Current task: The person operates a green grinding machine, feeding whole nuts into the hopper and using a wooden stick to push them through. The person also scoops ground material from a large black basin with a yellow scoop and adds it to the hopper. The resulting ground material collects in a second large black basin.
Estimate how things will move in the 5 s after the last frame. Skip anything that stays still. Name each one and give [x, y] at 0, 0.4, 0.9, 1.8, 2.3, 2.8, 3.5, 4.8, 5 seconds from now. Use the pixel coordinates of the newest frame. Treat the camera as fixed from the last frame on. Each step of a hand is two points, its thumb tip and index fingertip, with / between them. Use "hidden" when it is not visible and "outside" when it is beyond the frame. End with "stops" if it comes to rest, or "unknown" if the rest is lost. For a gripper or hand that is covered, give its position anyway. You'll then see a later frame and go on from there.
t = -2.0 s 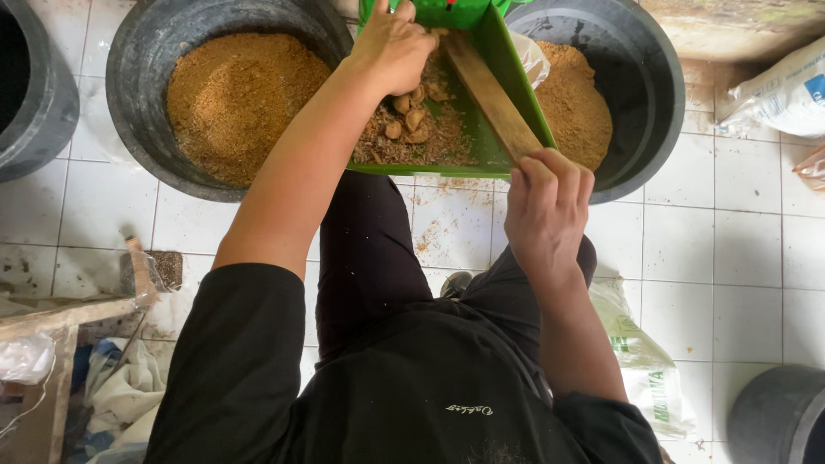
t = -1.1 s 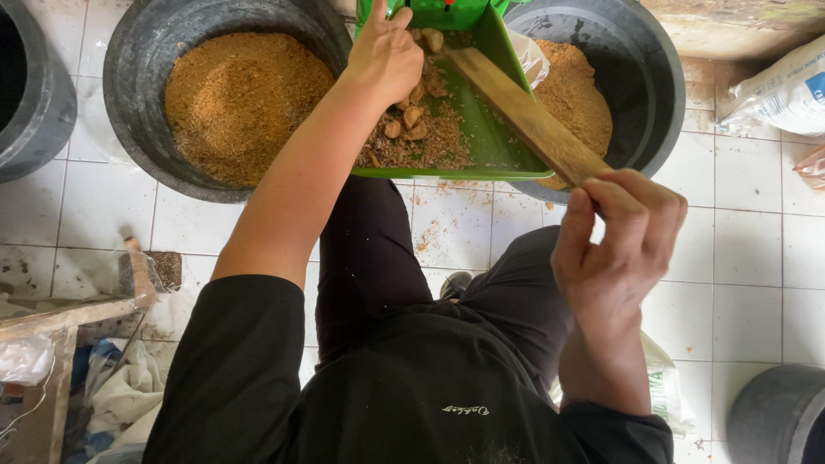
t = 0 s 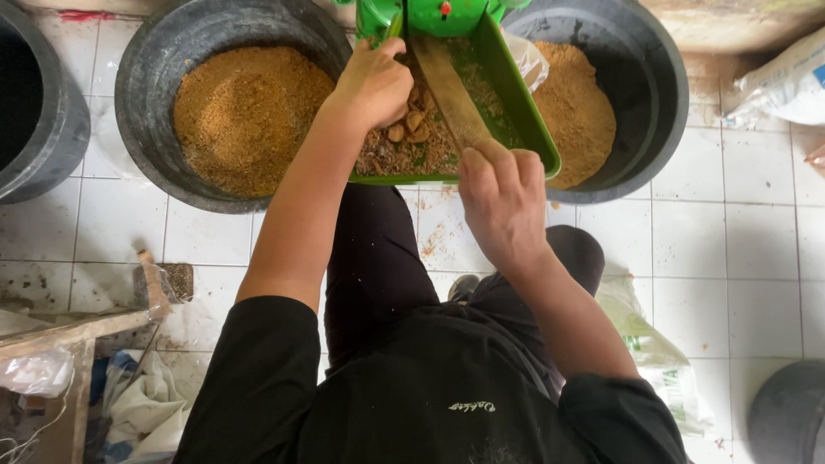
flat wooden stick: [455, 103] [461, 108] [513, 124] [508, 108] [535, 131] [552, 59] [525, 41] [529, 129] [517, 140]
light brown nut: hidden hidden hidden hidden hidden hidden hidden [467, 49] [457, 68]
left hand: [382, 99]/[379, 108] [386, 91]/[382, 99] [384, 93]/[380, 103] [385, 92]/[388, 101] [389, 87]/[396, 88] [390, 83]/[397, 87] [390, 78]/[404, 79] [459, 42]/[465, 38] [445, 66]/[452, 58]
right hand: [472, 165]/[477, 156] [481, 174]/[490, 165] [533, 194]/[543, 194] [541, 162]/[553, 162] [577, 176]/[596, 194] [610, 82]/[616, 100] [613, 38]/[619, 44] [580, 198]/[604, 180] [562, 213]/[575, 181]

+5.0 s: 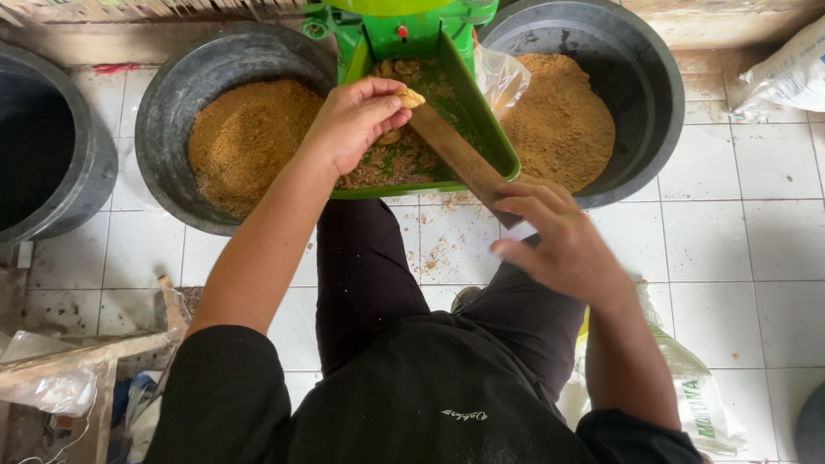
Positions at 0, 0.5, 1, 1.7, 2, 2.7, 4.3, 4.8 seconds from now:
light brown nut: [410, 98] hidden hidden [392, 39] [394, 39] [413, 34] [411, 45] [412, 50]
left hand: [397, 97]/[405, 88] [403, 63]/[410, 54] [404, 44]/[417, 52] [390, 27]/[404, 40] [383, 31]/[394, 20] [412, 47]/[414, 32] [403, 44]/[412, 37] [402, 49]/[407, 50]
right hand: [490, 229]/[500, 198] [415, 62]/[420, 62] [421, 45]/[420, 49] [408, 52]/[408, 53] [419, 54]/[413, 37] [417, 42]/[412, 41] [426, 35]/[431, 49] [410, 49]/[413, 57]

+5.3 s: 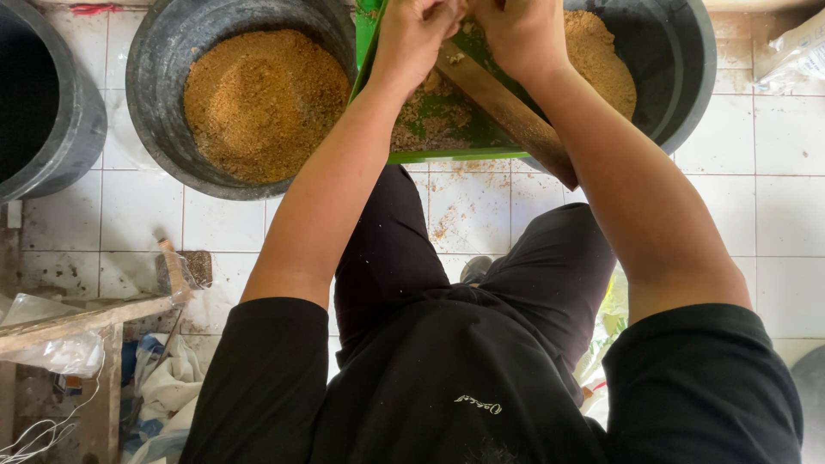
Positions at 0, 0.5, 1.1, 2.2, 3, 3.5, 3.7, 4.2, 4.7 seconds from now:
flat wooden stick: [505, 111] [505, 111] [505, 111] [537, 100] [536, 111] [505, 83] [493, 79] [482, 85] [474, 84]
right hand: outside/[490, 7] [457, 21]/[455, 20] [453, 16]/[453, 31] [578, 160]/[592, 151] [552, 155]/[572, 151] [519, 153]/[530, 140] [519, 153]/[531, 139] [513, 163]/[527, 149] [493, 159]/[502, 145]

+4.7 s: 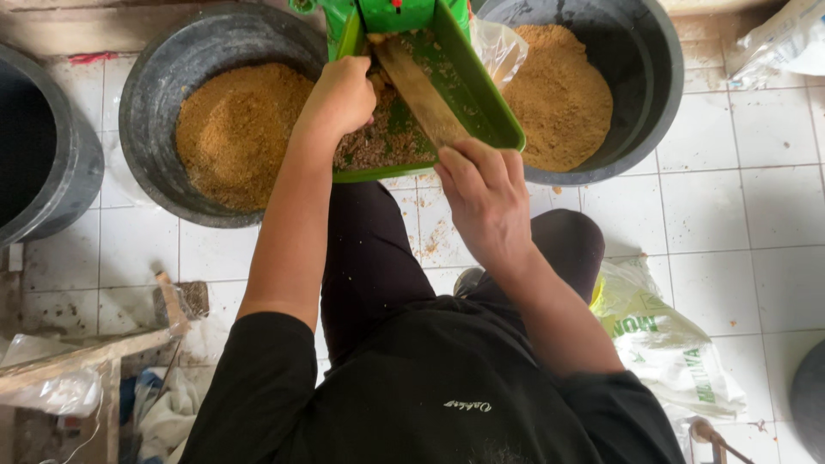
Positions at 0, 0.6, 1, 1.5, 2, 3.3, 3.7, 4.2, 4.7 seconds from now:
flat wooden stick: [423, 98] [438, 97] [415, 88] [434, 95] [418, 91] [412, 95] [435, 106] [469, 130] [460, 101]
left hand: [366, 82]/[365, 60] [368, 105]/[368, 98] [370, 113]/[371, 109] [370, 114]/[371, 108] [368, 117]/[370, 113] [372, 116]/[373, 117] [374, 116]/[372, 117] [377, 94]/[403, 59] [376, 125]/[380, 124]
right hand: [441, 167]/[445, 153] [446, 146]/[456, 137] [429, 144]/[440, 135] [447, 146]/[457, 135] [432, 140]/[440, 134] [430, 157]/[435, 146] [456, 170]/[463, 160] [489, 195]/[496, 183] [480, 164]/[489, 151]

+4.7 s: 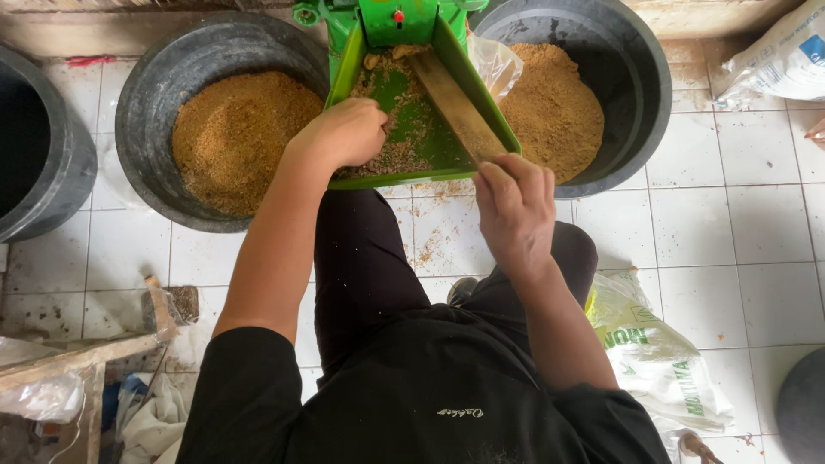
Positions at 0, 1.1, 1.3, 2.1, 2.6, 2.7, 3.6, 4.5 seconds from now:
flat wooden stick: [459, 111] [443, 116] [413, 164] [466, 151] [499, 154] [500, 154] [507, 161] [505, 170]
left hand: [374, 132]/[378, 131] [386, 159]/[374, 169] [382, 160]/[369, 171] [359, 61]/[352, 67] [367, 63]/[361, 67] [368, 66]/[362, 67] [393, 78]/[398, 76] [385, 64]/[389, 63]
right hand: [478, 174]/[488, 161] [468, 184]/[475, 175] [448, 222]/[455, 216] [510, 212]/[525, 211] [546, 218]/[561, 217] [546, 218]/[561, 217] [551, 226]/[568, 227] [542, 232]/[558, 233]

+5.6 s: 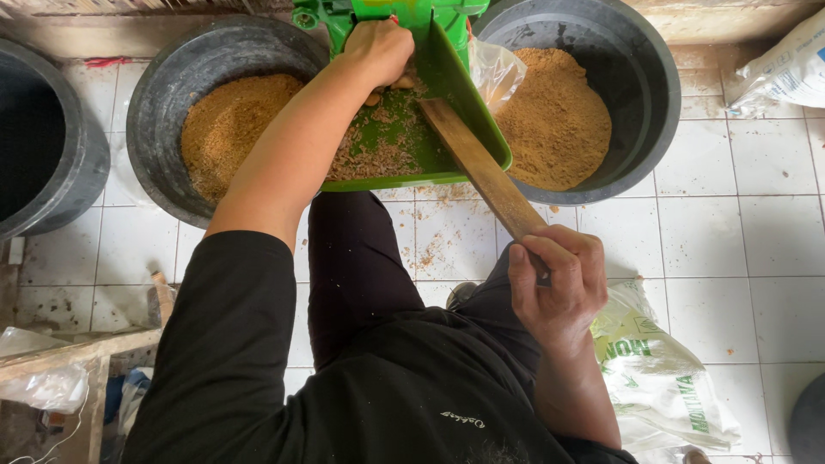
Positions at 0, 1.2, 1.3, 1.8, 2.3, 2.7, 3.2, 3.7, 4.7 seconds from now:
flat wooden stick: [483, 173] [482, 189] [484, 190] [509, 207] [509, 207] [443, 183] [413, 123] [507, 166] [502, 188]
left hand: [392, 62]/[393, 61] [405, 89]/[406, 85] [403, 87]/[404, 82] [415, 121]/[425, 118] [418, 100]/[417, 104] [246, 140]/[244, 145] [266, 338]/[257, 325] [317, 169]/[306, 168] [346, 87]/[345, 85]
right hand: [515, 240]/[529, 239] [520, 250]/[535, 252] [525, 254]/[540, 256] [555, 274]/[575, 281] [554, 271]/[574, 278] [485, 242]/[496, 237] [451, 185]/[457, 176] [611, 230]/[638, 222] [595, 248]/[614, 247]

